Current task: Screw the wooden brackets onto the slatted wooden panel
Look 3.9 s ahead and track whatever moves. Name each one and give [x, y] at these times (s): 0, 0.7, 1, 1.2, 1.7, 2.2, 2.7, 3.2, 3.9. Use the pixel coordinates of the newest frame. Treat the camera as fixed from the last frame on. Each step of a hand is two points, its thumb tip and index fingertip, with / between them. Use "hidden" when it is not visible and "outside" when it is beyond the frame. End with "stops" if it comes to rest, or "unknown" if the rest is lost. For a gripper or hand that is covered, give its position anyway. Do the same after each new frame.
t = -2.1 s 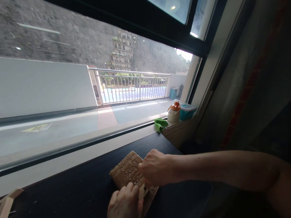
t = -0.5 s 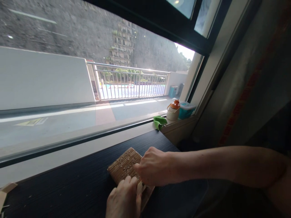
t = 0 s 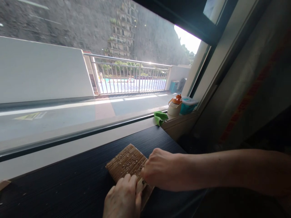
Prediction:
slatted wooden panel with brackets: [130, 171] [136, 177] [134, 183] [134, 190] [133, 187] [134, 187] [130, 190] [127, 192] [101, 200]
black-handled screwdriver: hidden [165, 151] [153, 180] [155, 178] [140, 195] [141, 193] [139, 193] [128, 209] outside
left hand: [135, 191]/[138, 187] [126, 194]/[113, 171] [117, 217]/[104, 197] [113, 212]/[103, 197] [107, 210]/[105, 197] [107, 211]/[106, 197] [108, 214]/[91, 191] [102, 208]/[103, 191] outside
right hand: [151, 175]/[157, 181] [163, 153]/[160, 156] [158, 181]/[151, 181] [155, 187]/[151, 182] [144, 201]/[138, 194] [144, 195]/[139, 193] [143, 196]/[141, 200] [134, 206]/[137, 211] outside

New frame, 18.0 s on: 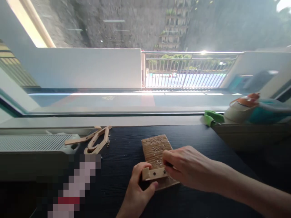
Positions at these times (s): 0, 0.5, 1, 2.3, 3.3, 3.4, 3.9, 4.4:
black-handled screwdriver: [167, 167] [170, 162] [188, 166] [184, 161] hidden hidden [168, 154] [169, 154]
left hand: [153, 182]/[152, 167] [153, 177]/[151, 167] [156, 184]/[146, 165] [157, 186]/[148, 173] [159, 187]/[149, 174] [159, 187]/[149, 174] [160, 187]/[150, 175] [158, 187]/[148, 173]
right hand: [168, 164]/[171, 167] [168, 156]/[172, 158] [186, 164]/[186, 165] [182, 163]/[183, 163] [171, 167]/[173, 168] [171, 167]/[172, 168] [166, 155]/[168, 154] [165, 150]/[169, 151]

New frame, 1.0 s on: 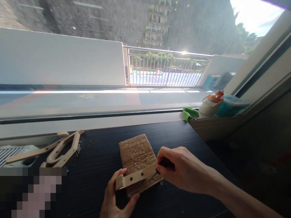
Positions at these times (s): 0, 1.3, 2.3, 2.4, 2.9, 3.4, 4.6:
slatted wooden panel with brackets: [139, 163] [136, 164] [134, 163] [133, 163] [134, 164] [134, 164] [132, 178]
black-handled screwdriver: [161, 167] [158, 162] hidden hidden [143, 157] [145, 156] [182, 170]
left hand: [132, 189]/[121, 171] [134, 191]/[124, 180] [136, 192]/[125, 181] [136, 192]/[125, 181] [137, 192]/[126, 181] [135, 193]/[124, 180] [139, 170]/[138, 146]
right hand: [159, 166]/[159, 167] [157, 164]/[157, 164] [144, 172]/[146, 173] [144, 171]/[145, 173] [141, 158]/[143, 157] [141, 152]/[145, 153] [187, 175]/[178, 163]

